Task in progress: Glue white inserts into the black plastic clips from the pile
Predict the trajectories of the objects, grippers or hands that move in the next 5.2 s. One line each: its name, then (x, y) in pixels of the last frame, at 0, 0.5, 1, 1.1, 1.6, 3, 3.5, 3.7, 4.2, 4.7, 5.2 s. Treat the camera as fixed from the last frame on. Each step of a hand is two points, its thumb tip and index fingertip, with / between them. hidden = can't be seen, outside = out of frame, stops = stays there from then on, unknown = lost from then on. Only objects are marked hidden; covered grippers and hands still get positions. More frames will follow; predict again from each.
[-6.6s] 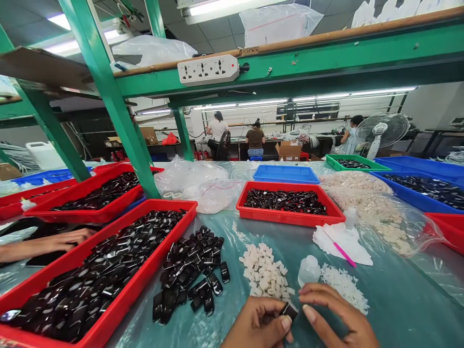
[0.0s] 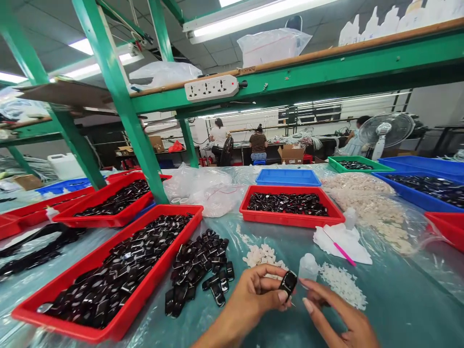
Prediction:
black plastic clip: (288, 283) (299, 288) (296, 294) (297, 296) (297, 295) (287, 287) (291, 298) (289, 296) stops
translucent glue bottle: (308, 270) (308, 270) (308, 270) (308, 270) (308, 270) (319, 271) (328, 278) (328, 281) (327, 292) (326, 295) (327, 297)
left hand: (293, 294)/(290, 278) (304, 301)/(299, 285) (292, 303)/(294, 306) (294, 307)/(293, 310) (297, 306)/(293, 298) (290, 286)/(290, 284) (296, 312)/(292, 294) (292, 310)/(290, 293) (287, 308)/(290, 291) (287, 307)/(294, 292) (288, 307)/(293, 294)

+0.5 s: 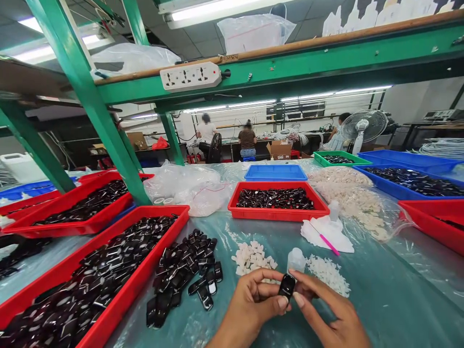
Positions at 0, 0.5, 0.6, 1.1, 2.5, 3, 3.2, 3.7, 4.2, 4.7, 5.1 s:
black plastic clip: (286, 287) (284, 293) (285, 295) (285, 294) (275, 286) (279, 296) (278, 295) (275, 294) (275, 294) (275, 296) (274, 298)
translucent glue bottle: (296, 262) (296, 262) (296, 262) (296, 262) (306, 266) (315, 274) (315, 276) (314, 288) (313, 291) stops
left hand: (292, 301)/(287, 284) (280, 303)/(282, 306) (282, 306)/(282, 310) (285, 305)/(282, 297) (278, 285)/(279, 283) (284, 311)/(281, 292) (281, 309)/(278, 292) (276, 307)/(278, 290) (276, 306)/(282, 290) (276, 307)/(282, 292) (281, 313)/(285, 294)
right hand: (298, 294)/(290, 273) (290, 298)/(284, 279) (289, 301)/(283, 281) (288, 299)/(287, 286) (300, 270)/(302, 258) (321, 267)/(310, 260) (321, 265)/(310, 264) (310, 275)/(306, 279) (308, 282)/(307, 280) (308, 284)/(307, 280) (306, 287)/(305, 281)

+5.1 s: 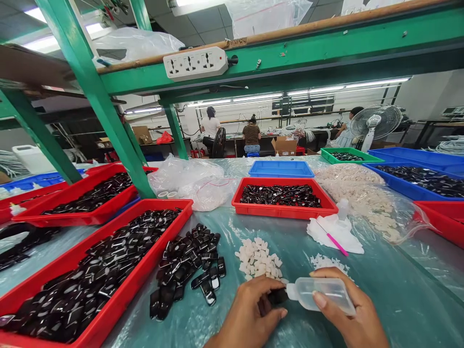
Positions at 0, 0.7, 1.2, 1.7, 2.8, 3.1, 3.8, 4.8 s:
translucent glue bottle: (320, 295) (321, 295) (321, 295) (324, 295) (322, 294) (323, 296) (327, 282) (322, 278)
left hand: (286, 311)/(289, 293) (282, 307)/(288, 289) (284, 306)/(289, 289) (283, 307)/(286, 290) (284, 310)/(285, 293) (284, 308)/(285, 292) (289, 311)/(285, 292) (284, 300)/(283, 283)
right hand: (314, 287)/(312, 280) (313, 286)/(312, 281) (314, 286)/(312, 280) (320, 284)/(314, 281) (319, 284)/(314, 279) (318, 286)/(314, 281) (330, 272)/(318, 263) (326, 270)/(314, 264)

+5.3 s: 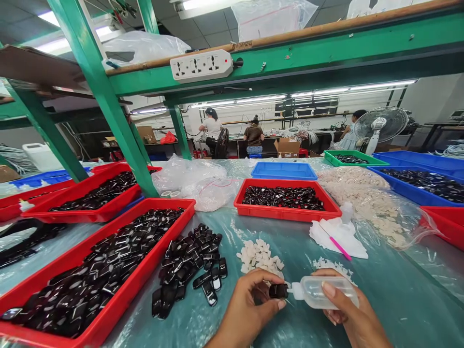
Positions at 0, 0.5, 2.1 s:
translucent glue bottle: (326, 293) (323, 296) (319, 274)
left hand: (285, 304)/(285, 285) (284, 306)/(286, 289) (295, 314)/(289, 297)
right hand: (322, 277)/(312, 279) (320, 282)/(311, 284) (317, 276)/(314, 260)

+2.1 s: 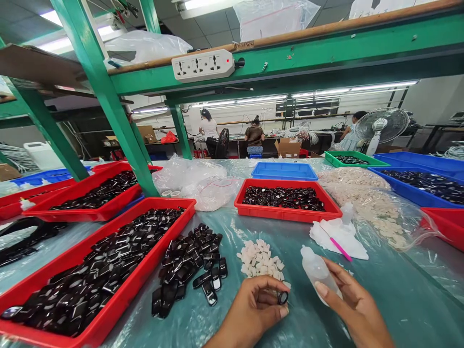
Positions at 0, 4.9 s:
black plastic clip: (282, 298) (284, 314)
translucent glue bottle: (320, 275) (307, 269)
left hand: (295, 314)/(289, 298) (299, 326)/(301, 313)

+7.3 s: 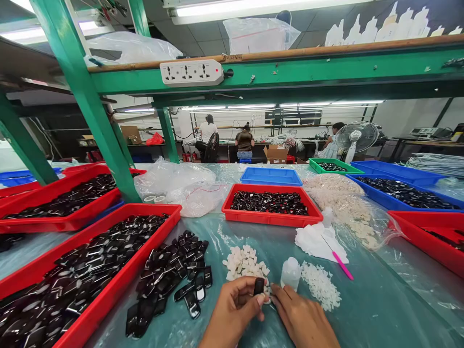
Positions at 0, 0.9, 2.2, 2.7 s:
black plastic clip: (259, 287) (265, 303) (262, 291) (266, 298)
small white insert: hidden (273, 295) (267, 284) (272, 293)
left hand: (268, 293)/(270, 288) (272, 311)/(276, 300) (268, 293)/(277, 301) (272, 302)/(281, 312)
right hand: (282, 296)/(270, 288) (281, 304)/(269, 292) (308, 279)/(303, 280) (307, 274)/(298, 278)

